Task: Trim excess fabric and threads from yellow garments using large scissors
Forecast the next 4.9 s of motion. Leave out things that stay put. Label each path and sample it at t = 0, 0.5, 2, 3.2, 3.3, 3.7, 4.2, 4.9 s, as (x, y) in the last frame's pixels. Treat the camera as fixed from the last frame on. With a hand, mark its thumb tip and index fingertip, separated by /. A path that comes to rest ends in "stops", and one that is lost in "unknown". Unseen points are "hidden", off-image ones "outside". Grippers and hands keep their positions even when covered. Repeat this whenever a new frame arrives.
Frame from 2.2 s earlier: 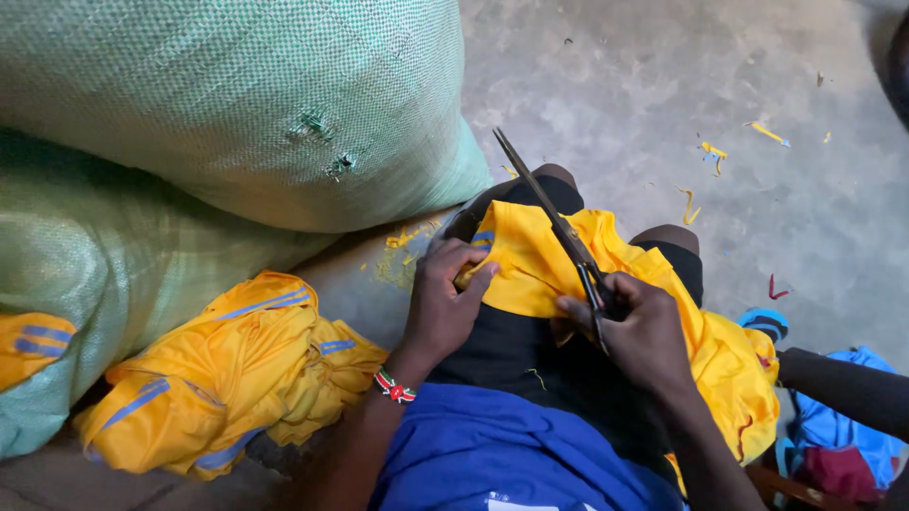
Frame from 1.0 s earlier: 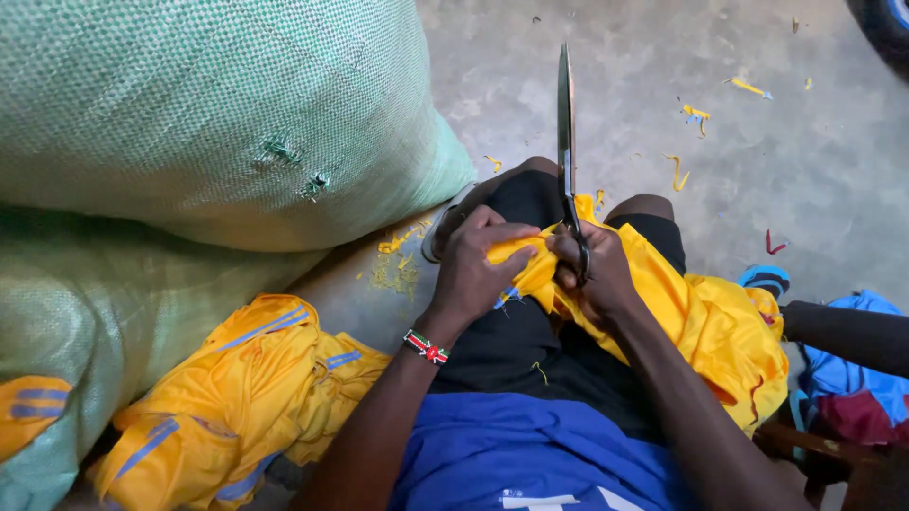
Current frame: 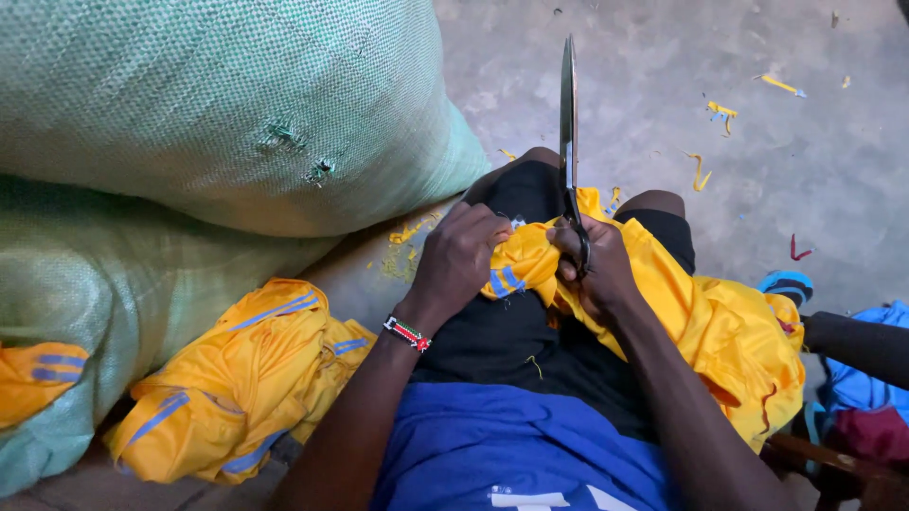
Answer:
large metal scissors with black handles: (570, 168) (565, 201) (549, 174) (598, 157) (600, 157) (607, 150) (623, 138) (649, 145)
yellow jersey with blue stripes: (639, 277) (606, 292) (644, 289) (651, 289) (655, 290) (662, 296) (670, 325) (647, 318)
left hand: (506, 231)/(511, 231) (495, 228)/(498, 229) (509, 239)/(502, 239) (516, 221)/(519, 218) (500, 213)/(505, 213) (449, 213)/(450, 207) (546, 308)/(561, 289) (436, 240)/(432, 263)
right hand: (544, 234)/(558, 241) (586, 264)/(617, 258) (519, 257)/(555, 251) (557, 227)/(568, 231) (560, 227)/(572, 232) (558, 222)/(580, 226) (560, 227)/(590, 222) (574, 229)/(609, 226)

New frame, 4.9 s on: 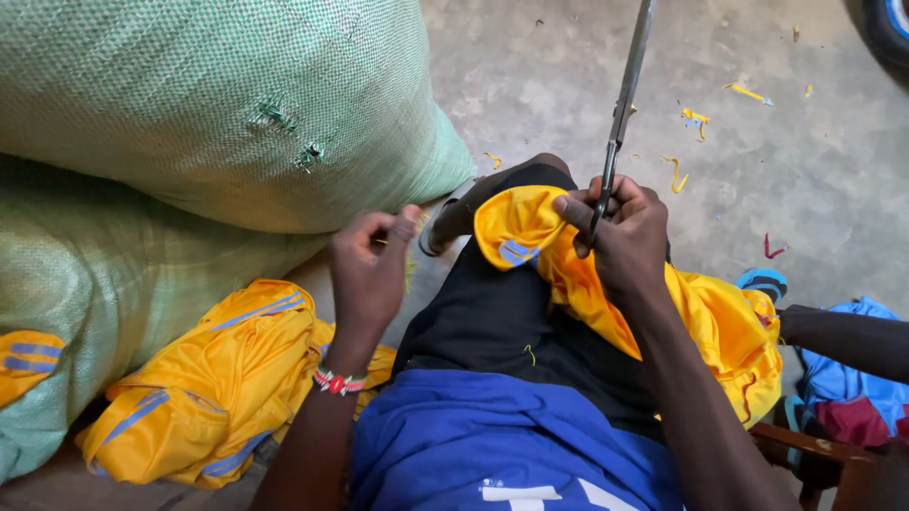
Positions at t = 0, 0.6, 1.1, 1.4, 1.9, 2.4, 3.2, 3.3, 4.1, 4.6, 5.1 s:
large metal scissors with black handles: (622, 116) (578, 148) (637, 203) (635, 192) (626, 187) (626, 254) (628, 285) (623, 280) (607, 266) stops
yellow jersey with blue stripes: (625, 284) (656, 269) (622, 276) (613, 265) (592, 229) (579, 236) (626, 238) (628, 236) (619, 231) stops
left hand: (421, 210)/(417, 235) (538, 185)/(519, 137) (525, 225)/(515, 228) (553, 231)/(557, 211) (554, 177)/(534, 139) (535, 240)/(516, 185) (574, 247)/(555, 210) (583, 253)/(565, 222) (564, 234)/(557, 198) (563, 233)/(552, 186) (560, 220)/(554, 188)
right hand: (554, 200)/(587, 197) (538, 251)/(566, 240) (627, 262)/(645, 265) (626, 252)/(645, 258) (631, 257)/(647, 255) (624, 319)/(664, 320) (623, 358)/(677, 348) (618, 355)/(672, 346) (603, 353)/(673, 327) (591, 358)/(666, 315) (600, 338)/(669, 321)

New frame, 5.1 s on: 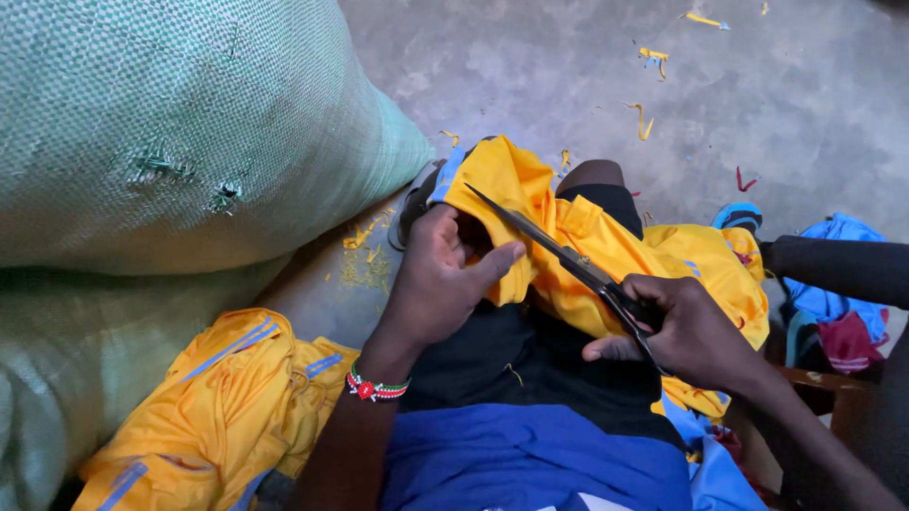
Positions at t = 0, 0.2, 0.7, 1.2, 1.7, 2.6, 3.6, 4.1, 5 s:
large metal scissors with black handles: (579, 267) (576, 268) (570, 265) (570, 236) (573, 269) (580, 260) (574, 269) (581, 260) (560, 248)
left hand: (522, 245)/(510, 207) (518, 245)/(499, 192) (517, 241)/(487, 185) (531, 224)/(506, 179) (494, 252)/(474, 203) (510, 241)/(495, 210) (489, 244)/(484, 204) (520, 243)/(496, 187) (534, 266)/(498, 204)
right hand: (586, 354)/(657, 326) (584, 356)/(655, 326) (581, 356)/(648, 323) (579, 337)/(645, 295) (589, 370)/(652, 326) (587, 352)/(657, 321) (578, 360)/(648, 324) (579, 351)/(652, 319) (568, 348)/(632, 310)

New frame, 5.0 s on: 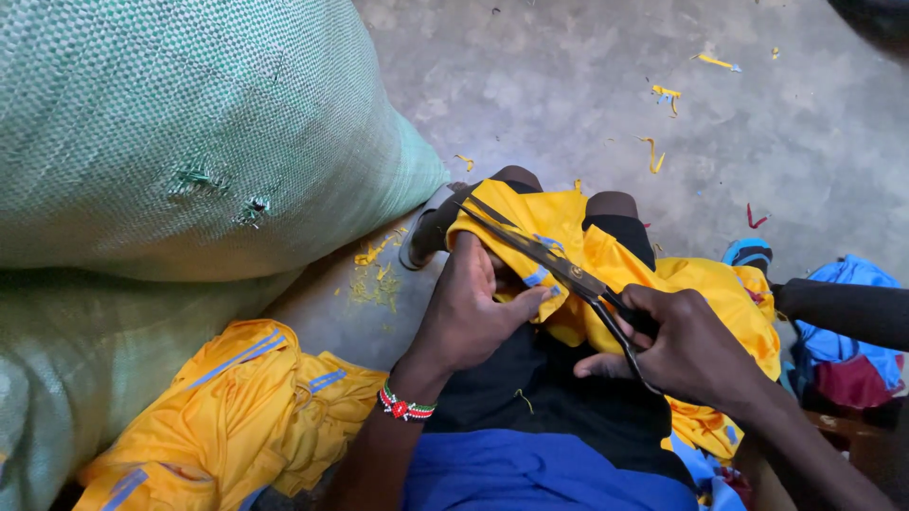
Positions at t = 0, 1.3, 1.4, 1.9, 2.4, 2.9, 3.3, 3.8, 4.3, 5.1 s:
large metal scissors with black handles: (574, 275) (540, 417) stops
yellow jersey with blue stripes: (604, 273) (666, 272) (663, 273) (652, 250) (609, 239) (614, 247) (628, 260) (643, 262) (628, 246) (672, 207)
left hand: (551, 292)/(518, 230) (613, 173)/(613, 153) (616, 169)/(599, 137) (665, 361)/(686, 229) (563, 224)/(539, 189) (638, 366)/(647, 255) (559, 243)/(566, 236) (531, 251)/(555, 222) (845, 271)/(789, 260) (635, 172)/(697, 25)
right hand: (580, 376)/(646, 341) (694, 337)/(714, 332) (710, 289)/(707, 313) (732, 178)/(677, 176) (599, 368)/(623, 249) (658, 278)/(650, 254) (734, 282)/(735, 269) (828, 305)/(837, 292) (745, 319)/(725, 281) outside

